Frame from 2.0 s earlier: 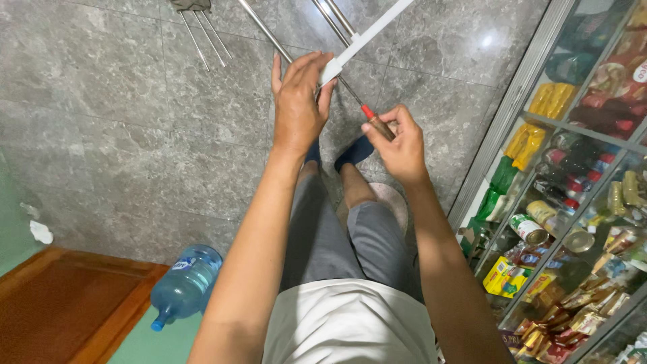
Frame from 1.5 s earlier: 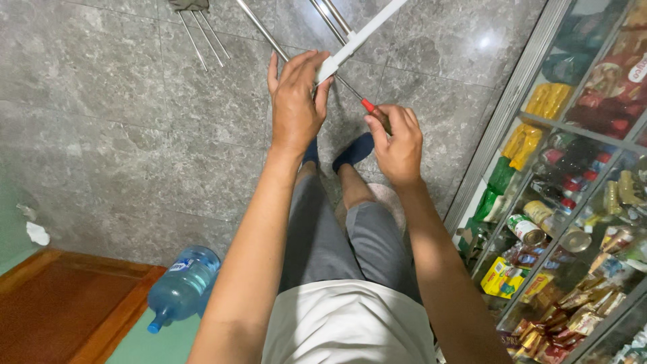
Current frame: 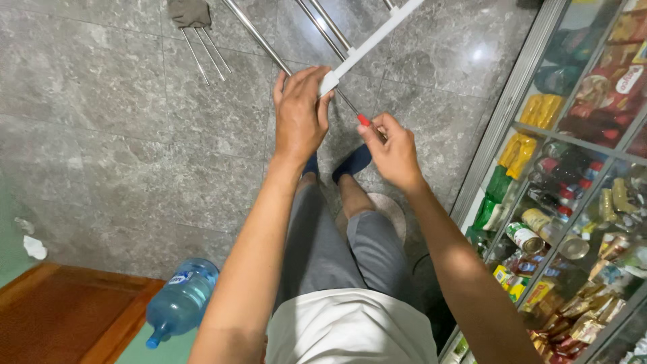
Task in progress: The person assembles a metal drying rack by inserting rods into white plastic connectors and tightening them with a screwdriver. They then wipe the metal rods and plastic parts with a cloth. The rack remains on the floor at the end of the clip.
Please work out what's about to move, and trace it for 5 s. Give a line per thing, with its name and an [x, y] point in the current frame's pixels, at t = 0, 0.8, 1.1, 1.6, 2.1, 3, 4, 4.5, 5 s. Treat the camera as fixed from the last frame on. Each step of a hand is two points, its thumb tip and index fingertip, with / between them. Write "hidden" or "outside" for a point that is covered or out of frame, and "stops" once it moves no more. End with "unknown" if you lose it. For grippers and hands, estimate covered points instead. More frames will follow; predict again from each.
red and brown screwdriver: [363, 119] [361, 117] [359, 115] [359, 121] [356, 118] outside outside outside outside
metal drying rack with white plastic ends: [323, 28] [325, 27] [324, 27] [319, 23] [320, 20] outside outside stops
left hand: [329, 92]/[327, 71] [326, 91]/[325, 68] [323, 91]/[321, 67] [324, 93]/[320, 68] [324, 97]/[323, 74] [319, 102]/[275, 66] [338, 91]/[263, 60] outside outside
right hand: [362, 128]/[371, 131] [359, 121]/[367, 124] [361, 114]/[367, 136] [363, 110]/[368, 138] [356, 118]/[359, 131] outside outside outside outside

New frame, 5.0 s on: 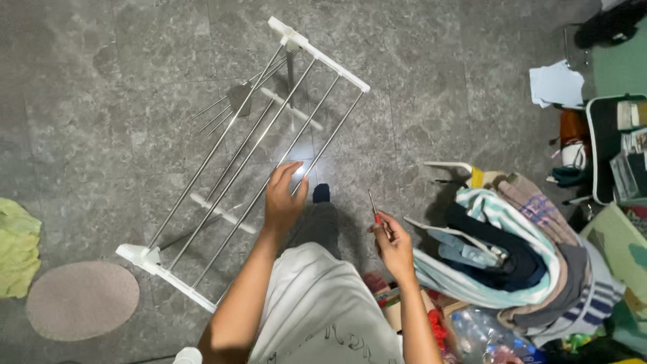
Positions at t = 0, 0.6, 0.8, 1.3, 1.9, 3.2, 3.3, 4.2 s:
red and brown screwdriver: [378, 218] [392, 49] [379, 21] outside outside outside outside [323, 6]
metal drying rack with white plastic ends: [248, 162] [248, 162] [248, 162] [254, 168] [282, 151] [294, 146] stops
left hand: [305, 178]/[301, 164] [328, 51]/[306, 45] [331, 44]/[307, 46] [320, 24]/[302, 31] [314, 21]/[301, 25] stops
right hand: [377, 227]/[376, 214] [397, 54]/[390, 47] [387, 24]/[376, 18] outside outside outside outside outside/[327, 5]

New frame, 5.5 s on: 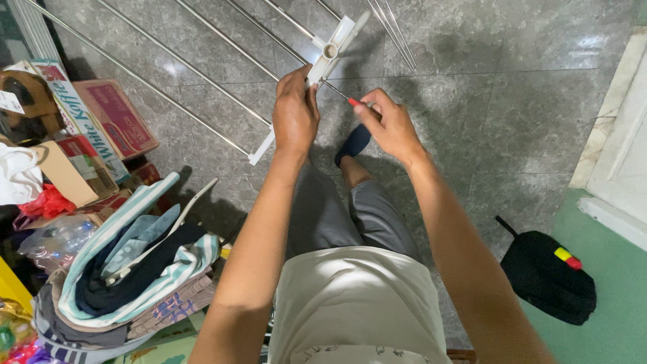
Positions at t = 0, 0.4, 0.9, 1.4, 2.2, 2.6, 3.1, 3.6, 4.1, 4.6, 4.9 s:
red and brown screwdriver: [354, 102] [357, 102] [354, 102] [359, 101] [352, 100] [355, 110] [348, 98] [349, 92] [413, 31] outside outside
metal drying rack with white plastic ends: [210, 51] [213, 49] [213, 51] [218, 53] [215, 55] [221, 57] [225, 62] [225, 60] [207, 38] [208, 60] [212, 56]
left hand: [313, 84]/[309, 66] [315, 84]/[311, 66] [312, 88]/[311, 67] [316, 87]/[313, 67] [310, 86]/[308, 67] [314, 88]/[312, 69] [312, 85]/[312, 65] [312, 85]/[311, 66] [260, 105]/[244, 89] [209, 135]/[249, 107] [211, 127]/[256, 97]
right hand: [360, 111]/[366, 108] [357, 114]/[365, 111] [353, 108]/[367, 109] [361, 109]/[374, 104] [355, 105]/[368, 106] [356, 118]/[364, 122] [347, 94]/[355, 116] [349, 86]/[361, 111] [398, 32]/[396, 51] [339, 10]/[343, 15] outside/[355, 4]

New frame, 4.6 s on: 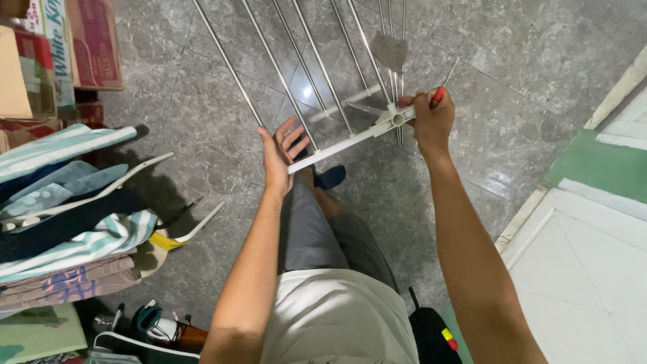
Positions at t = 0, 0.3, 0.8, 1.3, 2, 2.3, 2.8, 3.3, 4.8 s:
red and brown screwdriver: [439, 94] [451, 92] [468, 91] [407, 164] [409, 166] [407, 168] [402, 161] [394, 159] outside
metal drying rack with white plastic ends: [308, 73] [315, 73] [320, 82] [322, 73] [323, 72] [322, 74] [313, 72] [306, 59] outside
left hand: [259, 130]/[297, 120] [268, 124]/[311, 116] [268, 131]/[272, 120] [380, 142]/[385, 118] [383, 140]/[385, 124] [383, 141]/[385, 125] [374, 135]/[382, 120] [370, 134]/[378, 119] outside
right hand: [421, 93]/[422, 97] [431, 89]/[434, 95] [464, 95]/[443, 105] [406, 170]/[408, 160] [406, 171]/[408, 159] [404, 172]/[407, 162] [401, 164]/[402, 155] [396, 161]/[389, 155] outside

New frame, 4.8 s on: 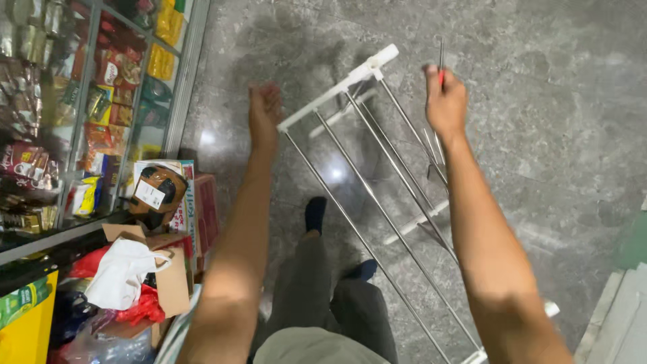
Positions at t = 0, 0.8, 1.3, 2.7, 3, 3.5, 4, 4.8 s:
red and brown screwdriver: [442, 77] [402, 43] [495, 196] outside [508, 355] [535, 319] [532, 315] [481, 201]
metal drying rack with white plastic ends: [409, 207] [392, 183] [405, 177] [420, 204] [409, 199] [413, 200] [413, 208] [433, 214]
left hand: [250, 88]/[270, 81] [264, 70]/[308, 86] [300, 112]/[303, 102] [311, 108]/[312, 97] [397, 189]/[415, 172] [503, 340]/[503, 322] [507, 348]/[498, 337] [368, 115]/[359, 86]
right hand: [433, 68]/[428, 73] [392, 42]/[395, 51] [491, 182]/[485, 177] [476, 355]/[473, 352] [508, 348]/[512, 348] [521, 311]/[524, 323] [525, 309]/[528, 323] [476, 195]/[490, 184]

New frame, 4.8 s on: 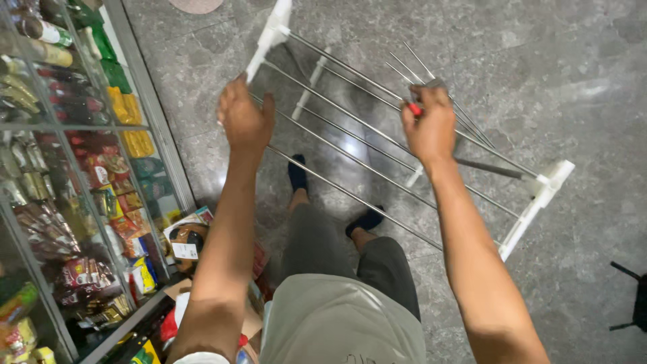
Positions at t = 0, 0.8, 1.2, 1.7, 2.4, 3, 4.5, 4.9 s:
red and brown screwdriver: [414, 109] [270, 17] [396, 103] [500, 254] [537, 215] [511, 206] [459, 232] [464, 237]
metal drying rack with white plastic ends: [379, 147] [355, 114] [366, 124] [381, 136] [386, 120] [397, 108] stops
left hand: [269, 94]/[244, 74] [260, 56]/[259, 59] [242, 97]/[244, 87] [261, 97]/[258, 81] [241, 1]/[250, 46] outside/[286, 18] [343, 186]/[344, 182] [370, 197]/[372, 193]
right hand: [407, 107]/[413, 90] [275, 20]/[266, 6] [390, 98]/[394, 85] [491, 241]/[498, 243] [568, 174]/[528, 187] [518, 187]/[516, 191] [467, 229]/[461, 219] [466, 243]/[463, 230]

